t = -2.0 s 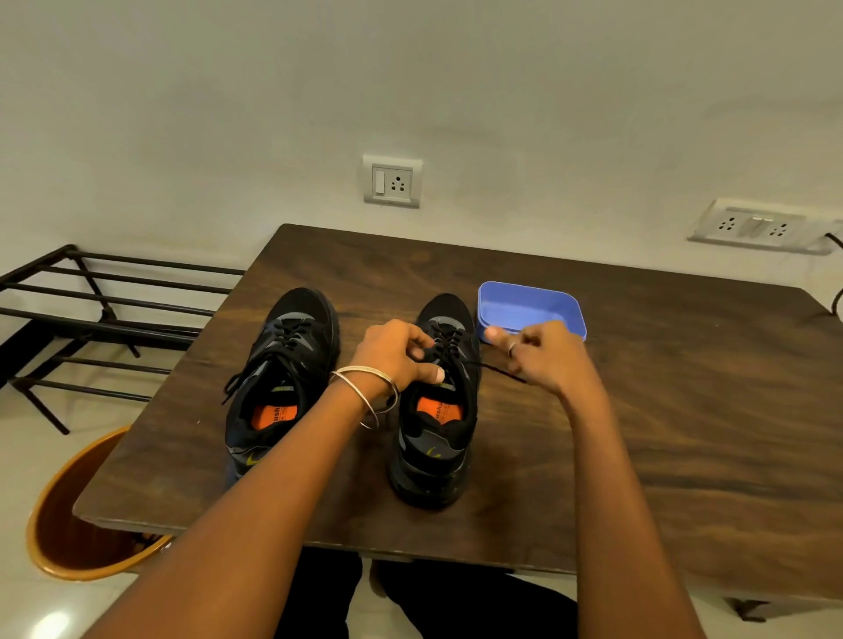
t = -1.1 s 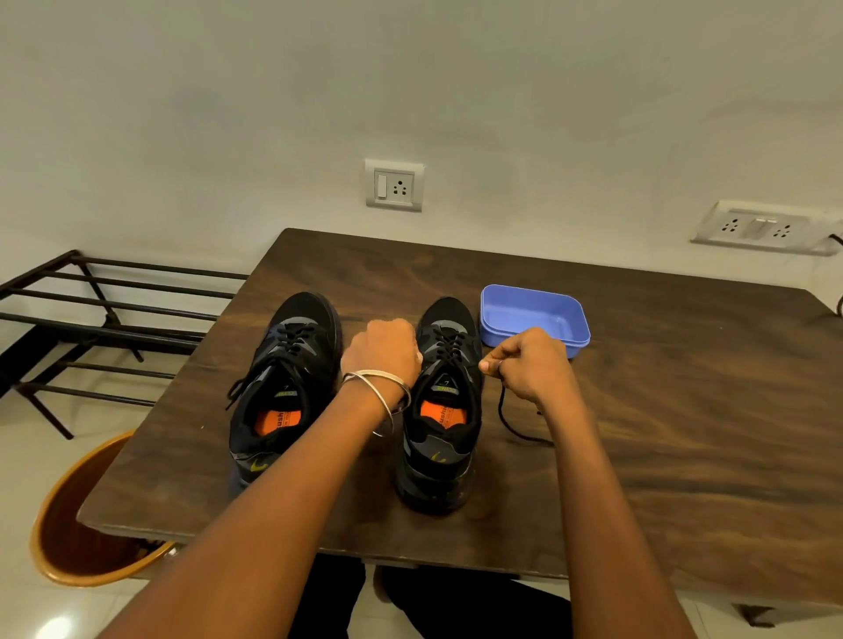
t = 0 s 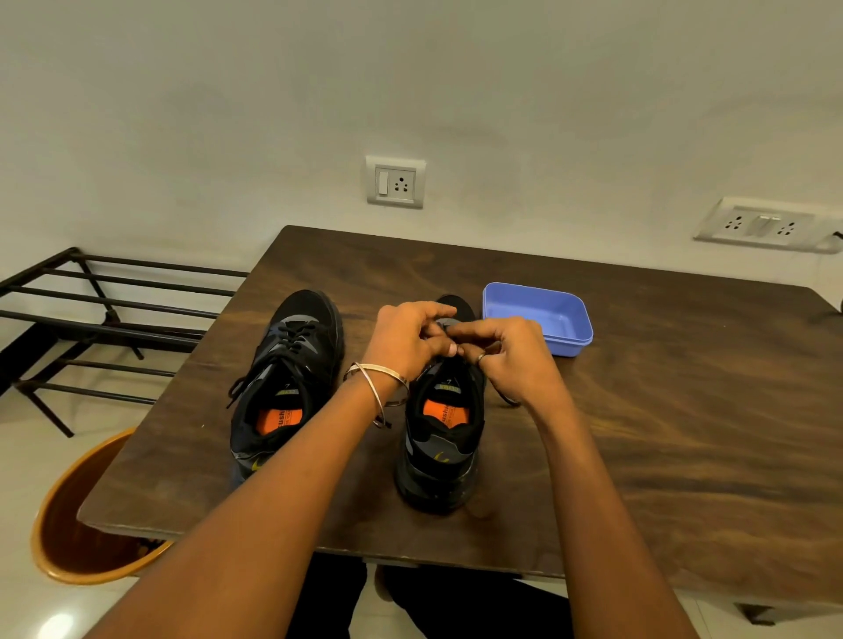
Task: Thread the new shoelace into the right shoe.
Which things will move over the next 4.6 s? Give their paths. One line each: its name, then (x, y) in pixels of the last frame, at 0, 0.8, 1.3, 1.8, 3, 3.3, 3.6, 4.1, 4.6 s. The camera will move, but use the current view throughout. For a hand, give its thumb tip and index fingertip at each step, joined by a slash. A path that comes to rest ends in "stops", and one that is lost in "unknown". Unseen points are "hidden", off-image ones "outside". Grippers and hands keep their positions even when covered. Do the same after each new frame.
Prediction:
black shoelace: (457, 348) (462, 346) (471, 344) (461, 345) (451, 356) (459, 342) (465, 337) (471, 337) (476, 338)
left hand: (449, 341)/(455, 310) (455, 328)/(447, 335) (445, 329)/(442, 333) (451, 331)/(452, 333) (420, 343)/(414, 360) (429, 295)/(445, 314) (440, 317)/(458, 316) (449, 321)/(459, 309) (469, 322)/(473, 318)
right hand: (464, 348)/(448, 319) (477, 335)/(464, 327) (579, 368)/(582, 360) (466, 351)/(466, 343) (492, 368)/(494, 380) (495, 307)/(481, 328) (486, 313)/(473, 308) (481, 322)/(474, 311) (476, 324)/(472, 318)

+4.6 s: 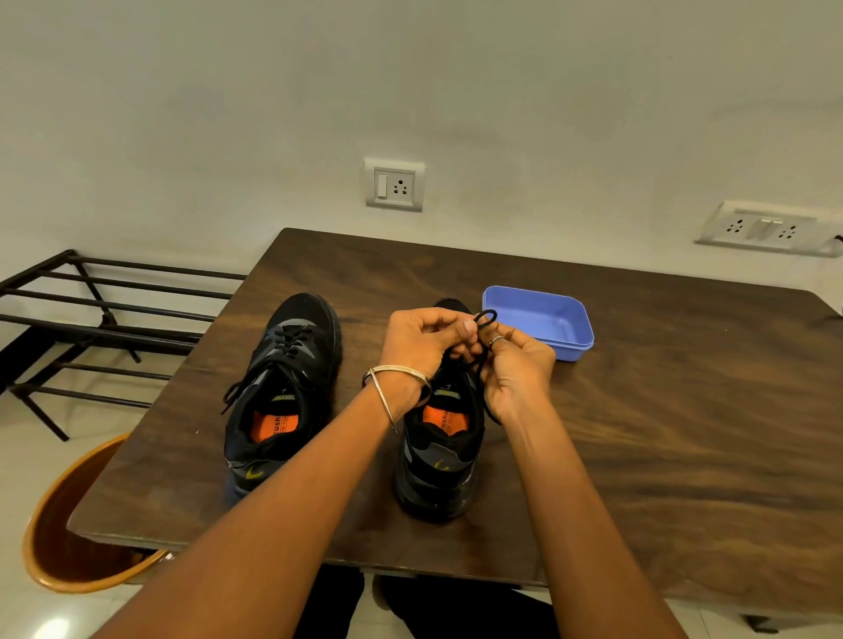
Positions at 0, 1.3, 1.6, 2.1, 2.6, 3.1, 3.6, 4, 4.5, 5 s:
black shoelace: (476, 343) (473, 343) (474, 344) (473, 352) (465, 348) (455, 347) (457, 347) (458, 347) (454, 350) (449, 363)
left hand: (469, 327)/(473, 323) (460, 343)/(458, 328) (461, 342)/(460, 332) (464, 338)/(472, 327) (451, 336)/(453, 328) (429, 326)/(451, 326) (445, 341)/(452, 330) (451, 320)/(451, 325) (416, 323)/(426, 331) (401, 358)/(409, 356)
right hand: (476, 329)/(472, 322) (471, 320)/(464, 320) (473, 314)/(468, 320) (476, 328)/(466, 331) (488, 332)/(490, 325) (472, 344)/(468, 339) (471, 347)/(468, 344) (476, 343)/(470, 346) (497, 355)/(489, 364) (505, 383)/(494, 383)

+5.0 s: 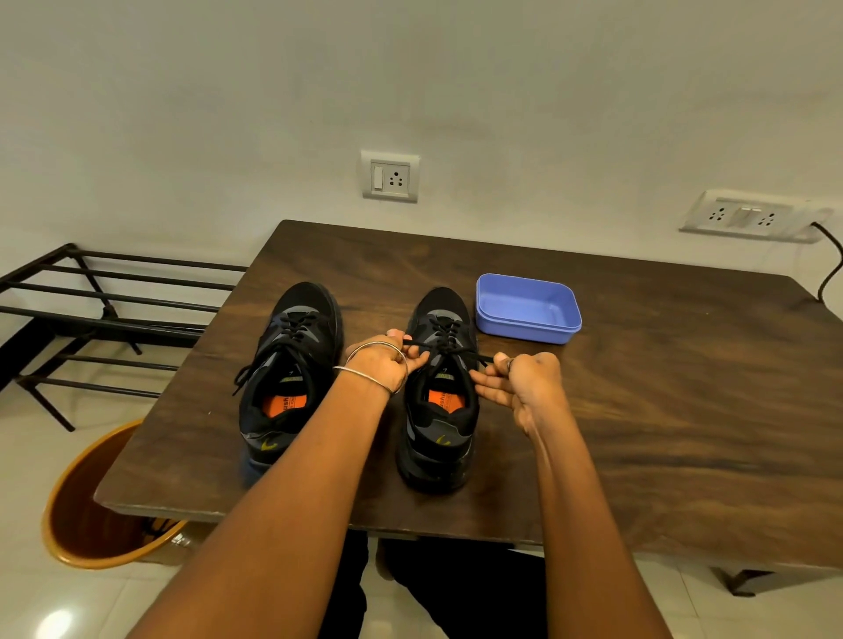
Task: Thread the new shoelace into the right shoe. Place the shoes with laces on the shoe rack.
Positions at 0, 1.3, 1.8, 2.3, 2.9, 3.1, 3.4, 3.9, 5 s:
black sneaker with orange insole: (290, 375) (290, 381) (293, 371) (308, 338) (321, 320) (304, 306) (247, 194) (108, 135) (142, 265)
black sneaker with orange insole: (440, 385) (439, 382) (382, 373) (390, 341) (390, 311) (386, 293) (338, 177) (192, 101) (181, 253)
black shoelace: (445, 345) (444, 355) (385, 342) (393, 319) (391, 297) (387, 268) (337, 141) (180, 66) (171, 235)
left hand: (400, 341)/(407, 339) (334, 355)/(320, 345) (305, 434)/(303, 391) (326, 391)/(318, 358) (315, 386)/(321, 360) (293, 358)/(304, 333) (232, 249)/(248, 224) (76, 168)/(101, 155) (87, 315)/(112, 294)
right hand: (498, 362)/(487, 363) (423, 441)/(428, 410) (355, 434)/(373, 404) (364, 392)/(372, 379) (367, 376)/(379, 359) (365, 346)/(376, 336) (317, 229)/(330, 230) (156, 148)/(181, 143) (134, 305)/(154, 294)

